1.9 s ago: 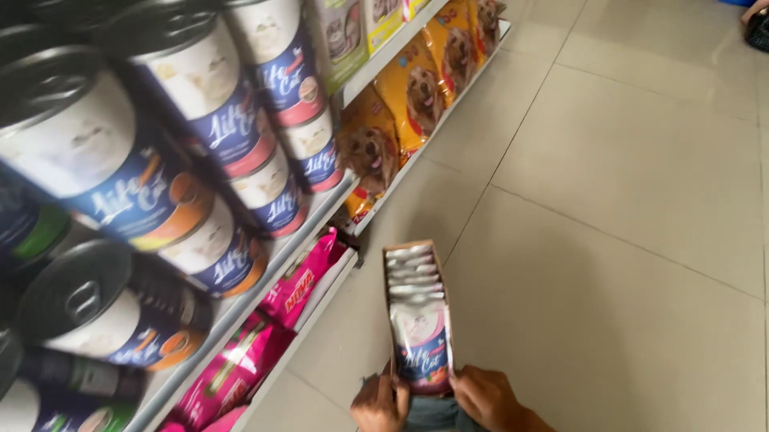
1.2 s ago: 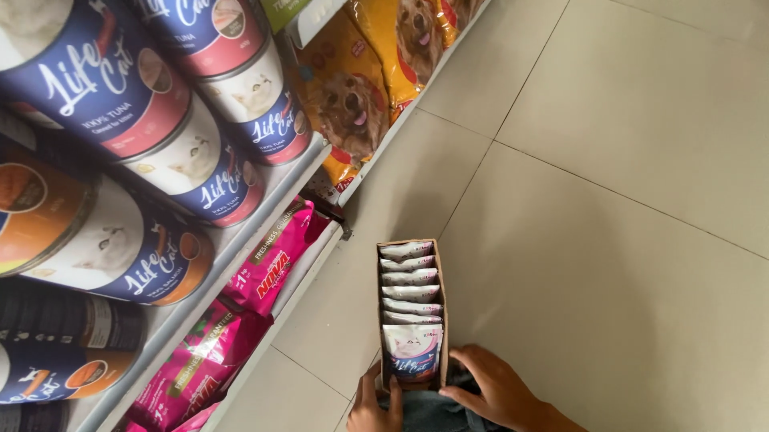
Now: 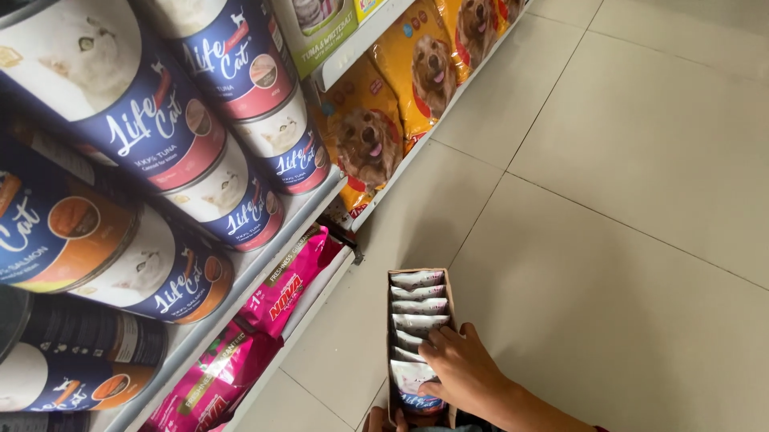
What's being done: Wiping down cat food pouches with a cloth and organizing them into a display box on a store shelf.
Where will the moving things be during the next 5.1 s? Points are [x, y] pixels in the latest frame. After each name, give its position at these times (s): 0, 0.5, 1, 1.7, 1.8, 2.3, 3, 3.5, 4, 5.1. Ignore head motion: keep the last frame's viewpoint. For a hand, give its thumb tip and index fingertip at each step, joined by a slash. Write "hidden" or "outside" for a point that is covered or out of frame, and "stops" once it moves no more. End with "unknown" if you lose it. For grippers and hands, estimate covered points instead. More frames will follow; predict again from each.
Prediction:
cardboard display box: hidden [414, 349] [418, 352] [413, 350] [412, 349] [414, 348] [411, 346] [413, 352] [416, 358] [412, 381]
pink Life Cat pouch: [417, 384] [438, 356] [505, 337] [522, 375] stops
pink Life Cat pouch: [417, 280] [417, 280] [417, 280] [417, 280] [417, 280] [417, 280] [417, 280] [386, 297] [389, 303] [508, 304]
pink Life Cat pouch: [408, 340] [410, 337] [481, 278] [450, 285] stops
pink Life Cat pouch: [408, 354] [422, 347] [487, 321] [485, 347] stops
bunch of pink Life Cat pouches: [419, 308] [419, 308] [419, 308] [399, 343] [398, 345] [482, 269] [510, 297] [550, 291] stops
right hand: [423, 391]/[430, 359] [463, 337]/[471, 330] [502, 280]/[496, 278] [406, 355]/[403, 323] [409, 348]/[406, 329] [499, 270]/[497, 254] [531, 305]/[563, 333] [394, 302]/[392, 269] [400, 304]/[393, 279] [471, 348]/[475, 306]

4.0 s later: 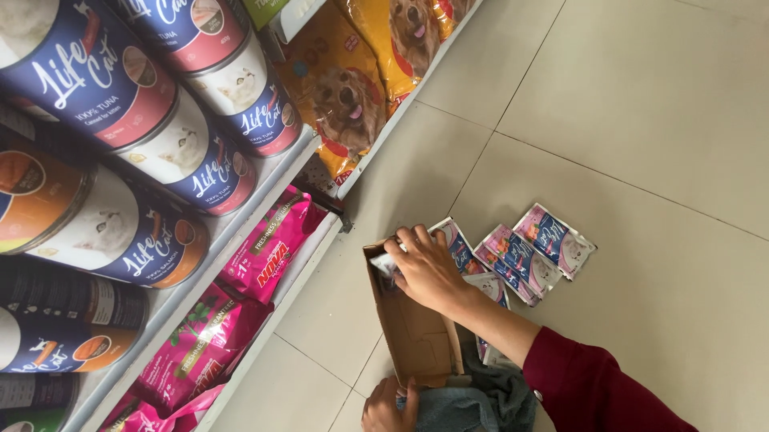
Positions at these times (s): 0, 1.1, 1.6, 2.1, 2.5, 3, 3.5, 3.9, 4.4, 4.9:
cardboard display box: [415, 316] [405, 327] [371, 416] [371, 386] [411, 331] [424, 314] [445, 292] stops
grey-blue cloth: [483, 402] [483, 402] [483, 402] [483, 402] [483, 402] [459, 408] [495, 376] [517, 364] [545, 383] [588, 322]
pink Life Cat pouch: [495, 354] [495, 354] [495, 354] [495, 354] [495, 354] [495, 354] [519, 343] [539, 334] [472, 357] [448, 315]
pink Life Cat pouch: [387, 265] [512, 262] stops
left hand: [407, 383]/[404, 399] [384, 369]/[390, 360] unknown
right hand: [401, 271]/[392, 246] [473, 310]/[476, 269] [381, 418]/[357, 378] [384, 399]/[376, 367] [471, 371]/[476, 322] [489, 389]/[480, 375] [514, 374]/[499, 309] [540, 348]/[509, 313] [443, 373]/[424, 360] [512, 302]/[534, 258]

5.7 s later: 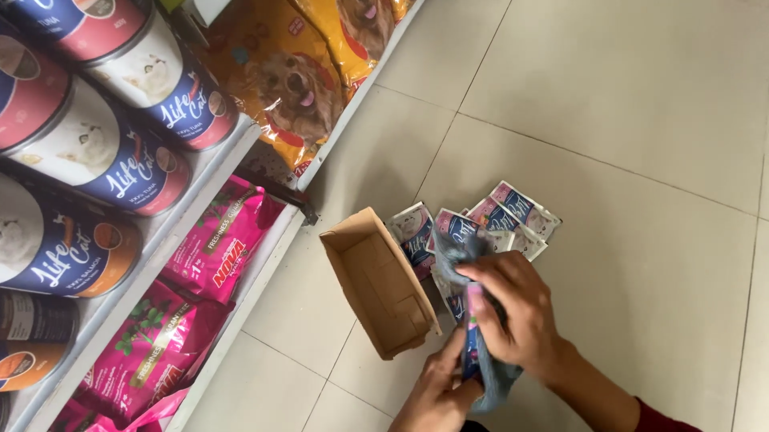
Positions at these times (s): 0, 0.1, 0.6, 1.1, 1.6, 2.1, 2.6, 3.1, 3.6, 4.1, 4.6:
grey-blue cloth: hidden hidden [476, 308] [514, 331] [479, 267] [511, 248] [529, 213] [441, 175] [395, 252] [475, 185] [498, 213]
pink Life Cat pouch: [473, 336] [482, 348] [438, 292] [463, 355] [434, 326] [476, 300] [435, 220] [366, 158] [353, 230] [338, 215] [349, 215]
left hand: [475, 391]/[493, 328] [484, 394]/[500, 319] [431, 324]/[442, 303] [455, 359]/[457, 342] [443, 362]/[441, 316] [485, 347]/[468, 314] [436, 276]/[429, 245] [372, 155]/[347, 151] [349, 204]/[343, 193] [328, 214]/[322, 205] [342, 215]/[339, 202]
right hand: [473, 297]/[459, 271] [480, 276]/[483, 286] [472, 316]/[459, 262] [466, 349]/[472, 320] [433, 351]/[434, 304] [472, 242]/[486, 231] [431, 248]/[456, 186] [369, 130]/[384, 112] [360, 201]/[378, 188] [471, 140]/[482, 138] [485, 176]/[496, 175]

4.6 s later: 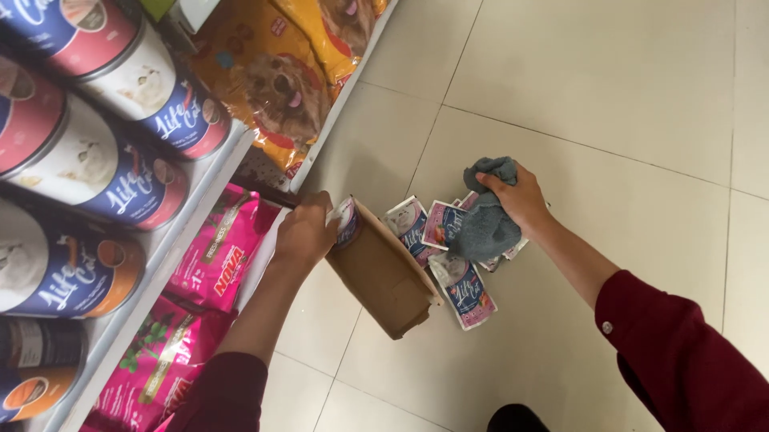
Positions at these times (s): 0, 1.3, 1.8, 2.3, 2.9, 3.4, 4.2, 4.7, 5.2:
grey-blue cloth: [487, 216] [437, 228] [360, 196] [356, 164] [383, 228] [377, 272] [408, 205] [386, 183] [342, 206]
pink Life Cat pouch: [344, 224] [303, 227] [303, 227] [303, 227] [303, 227] hidden hidden hidden hidden
pink Life Cat pouch: [451, 228] [411, 259] [381, 268] [351, 226] [350, 250] [338, 193] [389, 234] [355, 214] [339, 232]
left hand: [335, 223]/[331, 210] [385, 215]/[409, 210] [311, 179]/[384, 184] [330, 170]/[361, 182] [363, 245]/[329, 202] [325, 175]/[324, 187] [369, 230]/[370, 215] [342, 208]/[326, 193] [319, 238]/[314, 231]
right hand: [472, 175]/[482, 174] [428, 212]/[403, 181] [337, 214]/[333, 173] [337, 137]/[336, 126] [348, 146]/[351, 153] [350, 217]/[342, 221] [365, 180]/[354, 186] [343, 181]/[360, 180] [342, 215]/[340, 199]

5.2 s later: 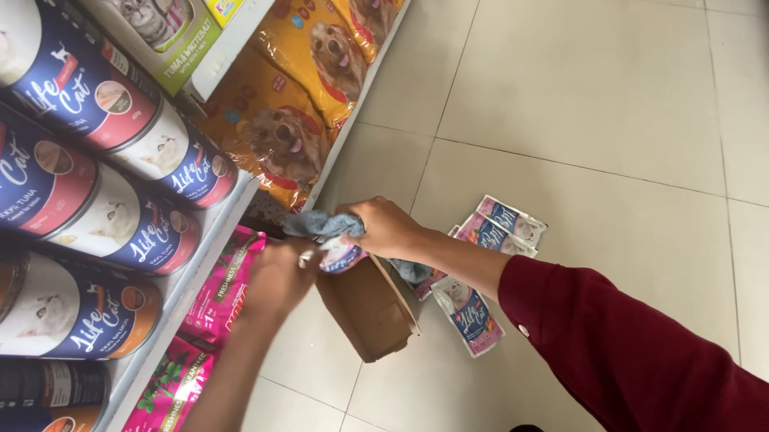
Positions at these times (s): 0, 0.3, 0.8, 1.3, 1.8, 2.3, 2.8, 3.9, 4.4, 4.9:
grey-blue cloth: [342, 228] [387, 202] [448, 269] [444, 282] [403, 267] [410, 241] [427, 222] [399, 333] [339, 237] [399, 256]
pink Life Cat pouch: [339, 252] [335, 255] [343, 266] [342, 259] [309, 269] [309, 269] [309, 269] [309, 269] [309, 269] hidden
pink Life Cat pouch: [427, 278] [427, 278] [427, 278] [398, 262] [336, 248] [349, 372] [358, 369] [268, 309] [310, 360] [313, 308]
left hand: [323, 259]/[318, 253] [318, 263]/[311, 264] [316, 255]/[317, 253] [314, 257]/[316, 257] [319, 222]/[356, 228] [328, 248]/[391, 249] [408, 270]/[402, 257] [326, 239]/[331, 235] [363, 277]/[365, 253] [351, 254]/[344, 243]
right hand: [343, 236]/[340, 221] [388, 217]/[385, 201] [416, 268]/[432, 249] [417, 288]/[430, 262] [352, 245]/[369, 228] [338, 252]/[331, 230] [395, 127]/[395, 147] [332, 265]/[351, 271] [311, 245]/[310, 209] [355, 158]/[358, 181]

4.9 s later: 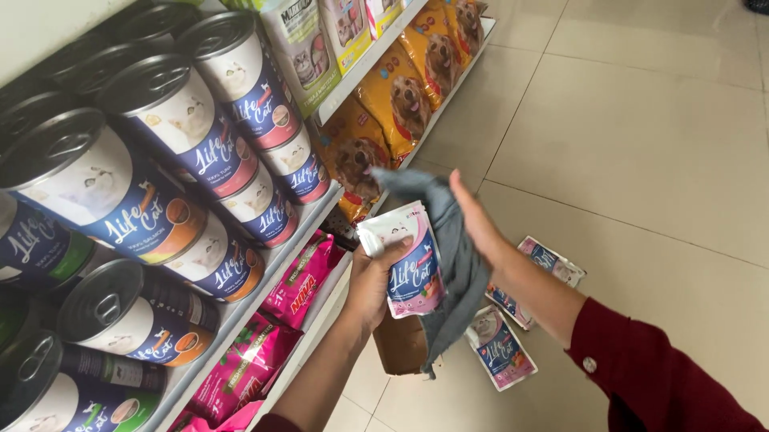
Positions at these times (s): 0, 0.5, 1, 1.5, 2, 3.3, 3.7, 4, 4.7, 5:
grey-blue cloth: [451, 252] [453, 277] [484, 258] [489, 284] [489, 321] [412, 235] [391, 250] [427, 235] [422, 316] [456, 323]
pink Life Cat pouch: [402, 260] [384, 244] [376, 273] [388, 280] [389, 283] [379, 273] [379, 273] [379, 273] hidden hidden
pink Life Cat pouch: [500, 349] [500, 349] [500, 349] [500, 349] [499, 356] [431, 291] [399, 255] [430, 276] [396, 236] [392, 248]
left hand: [411, 245]/[403, 239] [386, 232]/[375, 224] [375, 274]/[370, 264] [375, 273]/[370, 266] [378, 274]/[375, 266] [412, 237]/[432, 244] [388, 234]/[415, 253] [436, 254]/[439, 248] [392, 211]/[372, 222] [380, 217]/[376, 225]
right hand: [428, 167]/[420, 191] [409, 273]/[416, 252] [459, 242]/[467, 244] [460, 282]/[467, 271] [490, 346]/[478, 308] [413, 236]/[408, 213] [390, 276]/[385, 243] [422, 216]/[424, 219] [401, 258]/[403, 266] [400, 265]/[408, 268]

